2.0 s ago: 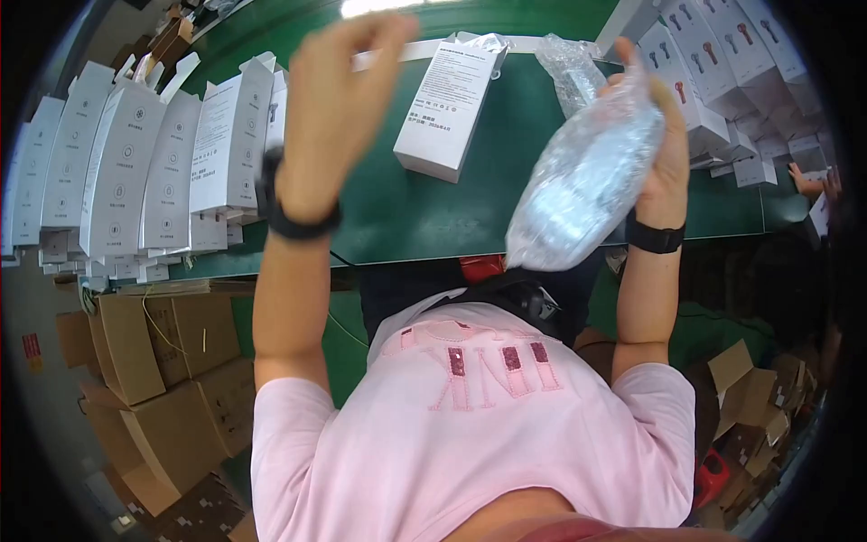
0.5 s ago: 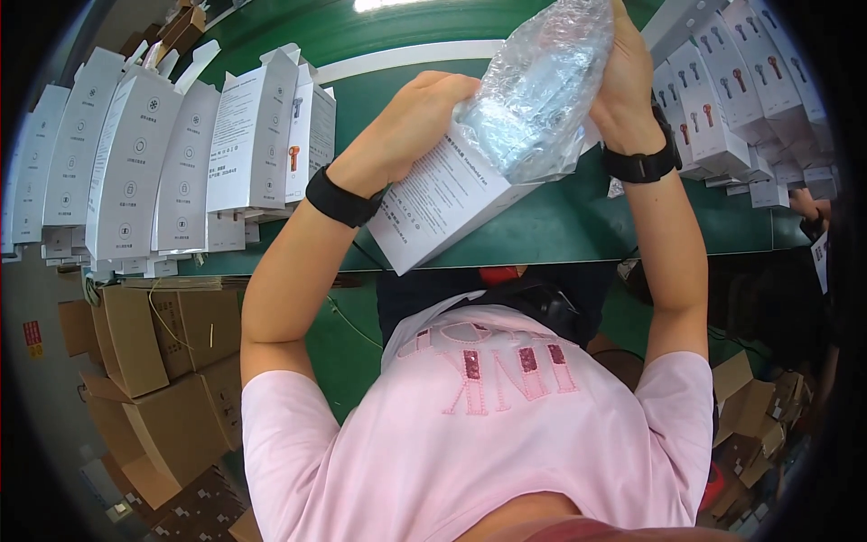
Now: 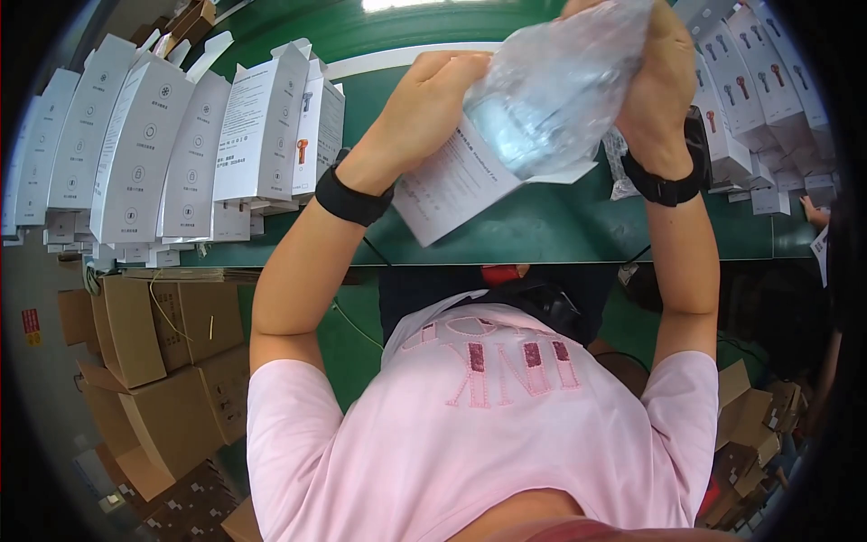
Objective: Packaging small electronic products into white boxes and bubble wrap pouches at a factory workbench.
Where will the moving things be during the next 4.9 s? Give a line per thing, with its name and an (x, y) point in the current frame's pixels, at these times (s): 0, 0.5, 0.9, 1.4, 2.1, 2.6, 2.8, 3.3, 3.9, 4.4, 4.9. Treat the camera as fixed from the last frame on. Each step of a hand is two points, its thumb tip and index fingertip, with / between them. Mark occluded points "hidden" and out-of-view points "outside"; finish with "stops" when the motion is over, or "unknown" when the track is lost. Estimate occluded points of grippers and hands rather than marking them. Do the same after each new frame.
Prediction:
white product box: (458, 179) (451, 95) (439, 118) (443, 128) (440, 125) (436, 132) (437, 133) (435, 131) (446, 129) (625, 253) (783, 208)
bubble-wrapped blue handheld fan: (555, 95) (445, 140) (430, 109) hidden hidden hidden hidden hidden hidden hidden hidden
left hand: (483, 63)/(512, 80) (400, 79)/(423, 34) (422, 102)/(396, 45) (461, 159)/(448, 113) (461, 144)/(434, 83) (454, 176)/(409, 81) (445, 179)/(429, 104) (445, 173)/(434, 103) (442, 179)/(436, 106) (550, 285)/(525, 119) (343, 214)/(322, 151)
right hand: (646, 11)/(591, 5) (480, 139)/(465, 93) (455, 101)/(443, 88) (443, 114)/(449, 49) (467, 153)/(445, 105) (483, 161)/(440, 138) (485, 155)/(435, 129) (477, 154)/(421, 133) (465, 192)/(450, 115) (636, 292)/(679, 170) (796, 217)/(814, 229)

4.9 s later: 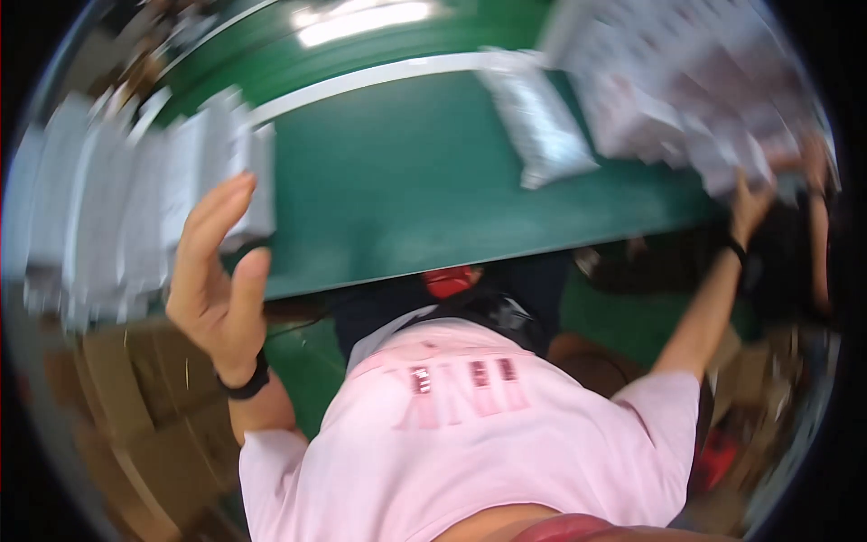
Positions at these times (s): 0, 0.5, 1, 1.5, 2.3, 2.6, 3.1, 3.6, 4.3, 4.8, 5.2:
bubble-wrapped blue handheld fan: (538, 119) (538, 119) (536, 116) (523, 120) (398, 156) (509, 191) (547, 193) (559, 187) (583, 54) (227, 171) (280, 205)
white product box: (224, 163) (204, 165) (251, 125) (350, 164) (350, 164) (350, 164) (371, 188) (254, 93) (338, 118) (337, 201) (277, 203)
left hand: (254, 240)/(231, 188) (239, 170)/(181, 149) (258, 176)/(223, 103) (451, 223)/(458, 137) (383, 211)/(320, 155) (488, 266)/(463, 185) (389, 115)/(375, 134) (425, 117)/(405, 107) (339, 26)/(338, 12) (283, 166)/(301, 129) (232, 219)/(236, 168)
right hand: (748, 168)/(770, 174) (724, 156)/(745, 134) (532, 109)/(542, 62) (477, 210)/(536, 70) (429, 203)/(385, 176) (543, 224)/(514, 59) (590, 152)/(561, 137) (622, 141)/(592, 111) (703, 12)/outside (247, 73)/(234, 94) (343, 104)/(340, 71)

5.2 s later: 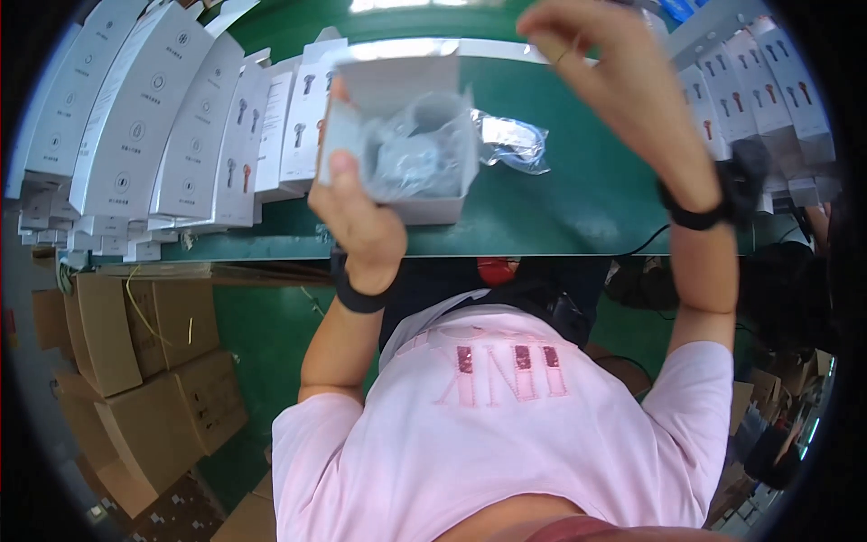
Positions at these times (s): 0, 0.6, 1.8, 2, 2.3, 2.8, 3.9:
bubble-wrapped blue handheld fan: (413, 152) (489, 119) (506, 140) (507, 130) hidden hidden hidden
white product box: (400, 149) (489, 129) (495, 123) (490, 127) (492, 133) (496, 131) (459, 132)
small clear bag with cable: (511, 141) (608, 76) hidden hidden hidden hidden hidden
left hand: (344, 155)/(347, 99) (464, 103)/(422, 50) (509, 161)/(437, 83) (499, 174)/(465, 107) (487, 182)/(480, 115) (488, 184)/(459, 97) (453, 183)/(436, 105)
right hand: (517, 70)/(513, 36) (622, 70)/(610, 3) (505, 99)/(493, 89) (582, 55)/(558, 13) (540, 128)/(501, 53) (514, 159)/(486, 111) (473, 182)/(449, 143)

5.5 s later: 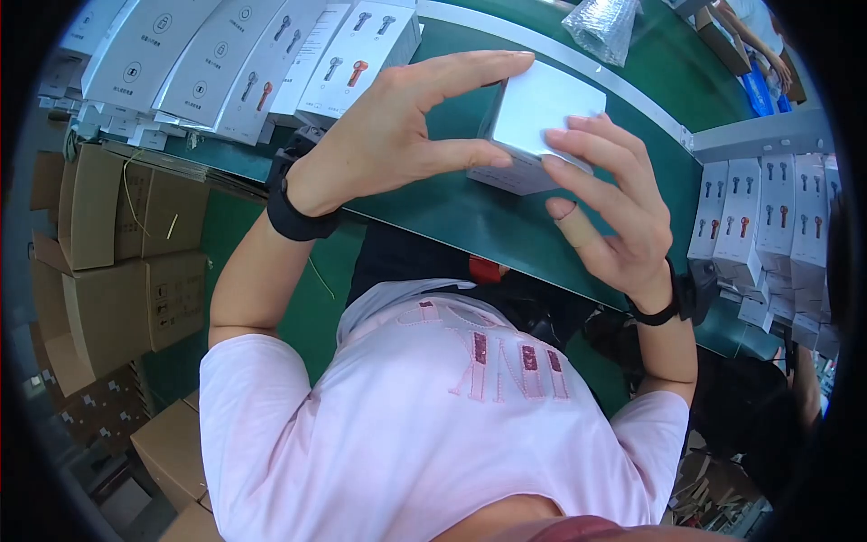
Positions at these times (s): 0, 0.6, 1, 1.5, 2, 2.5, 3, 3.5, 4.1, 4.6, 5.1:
white product box: (539, 129) (685, 326) (753, 347) (764, 330) hidden hidden hidden hidden hidden hidden hidden
white product box: hidden outside outside outside (508, 68) (472, 80) stops
bubble-wrapped blue handheld fan: (603, 24) (603, 24) (603, 24) (603, 24) outside (657, 168) (628, 149) (636, 126) outside outside hidden
left hand: (490, 157)/(528, 63) outside outside outside (495, 114)/(488, 42) (556, 45)/(608, 87) (526, 112)/(555, 90) (499, 97)/(567, 109) (451, 207)/(461, 171) (432, 222)/(421, 205) (415, 229)/(409, 208)
right hand: (554, 204)/(550, 159) (695, 372)/(745, 349) (765, 356)/(775, 376) (777, 400)/(778, 411) (556, 1)/outside (710, 149)/(702, 88) (678, 211)/(740, 150) (693, 174)/(781, 125) (684, 11)/(669, 14) outside outside

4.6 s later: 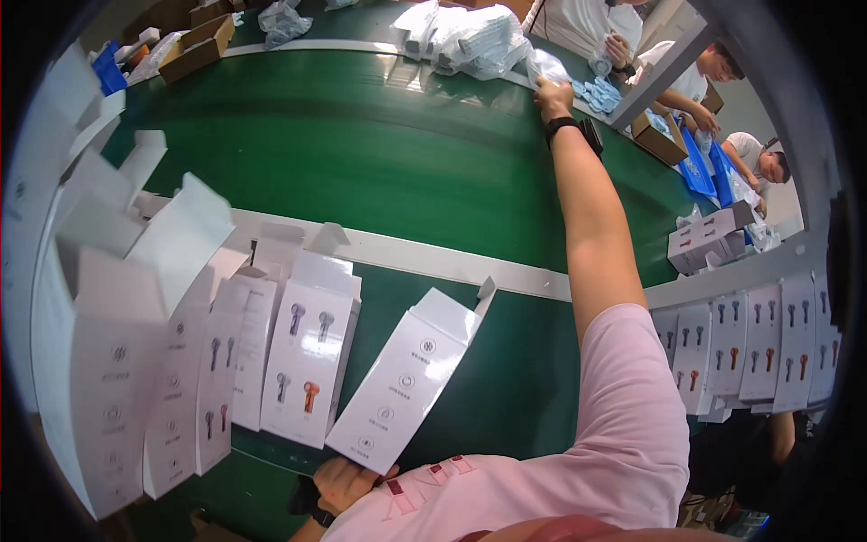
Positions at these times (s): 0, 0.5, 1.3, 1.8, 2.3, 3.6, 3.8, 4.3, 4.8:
white product box: (709, 237) (709, 237) (671, 164) (293, 346) (306, 349) stops
bubble-wrapped blue handheld fan: hidden hidden hidden (713, 292) (696, 205) (489, 437) (489, 434) (434, 465) (472, 447)
left hand: (390, 465)/(377, 455) (376, 471)/(366, 458) (398, 484)/(383, 480) (417, 487)/(408, 480) (420, 487)/(378, 458) (481, 497)/(480, 459) (479, 495)/(480, 459) (389, 540)/(486, 519) outside/(496, 509)
right hand: (538, 78)/(544, 79) (508, 95)/(535, 68) (689, 106)/(699, 84) (290, 191)/(329, 147) (695, 203)/(703, 209) (563, 528)/(562, 527) (532, 523)/(543, 519) outside outside/(647, 448)

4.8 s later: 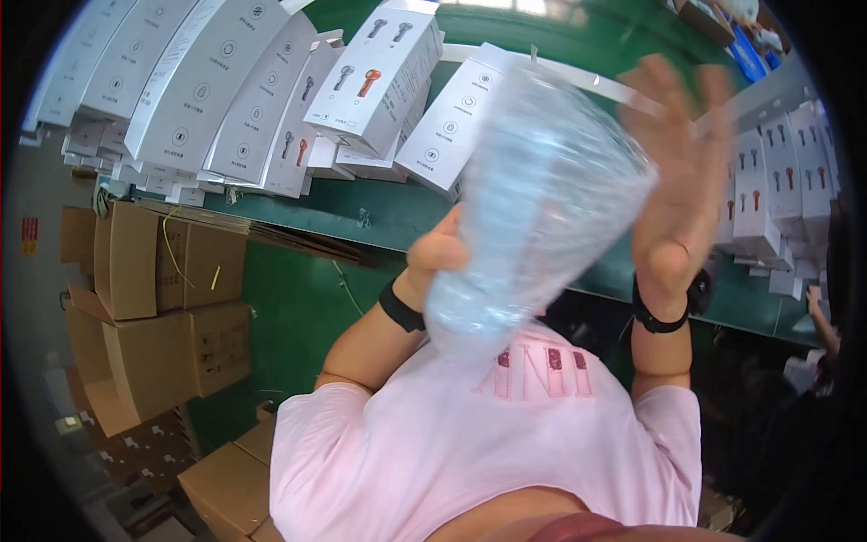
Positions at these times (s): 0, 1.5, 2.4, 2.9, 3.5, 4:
white product box: (454, 122) (561, 166) (654, 154) (589, 228) (486, 161) (505, 164)
bubble-wrapped blue handheld fan: (528, 210) (646, 268) (735, 194) (655, 153) (493, 153) (501, 145)
small clear bag with cable: hidden hidden (595, 142) (595, 142) (595, 142) (688, 97)
left hand: (465, 265)/(546, 236) (597, 109)/(581, 119) (677, 64)/(638, 36) (558, 120)/(593, 119) (418, 134)/(441, 91) (487, 156)/(469, 93)
right hand: (621, 246)/(661, 84) (714, 226)/(703, 201) (828, 250)/(816, 202) (742, 71)/(677, 46) (593, 121)/(595, 94) (656, 94)/(637, 70)

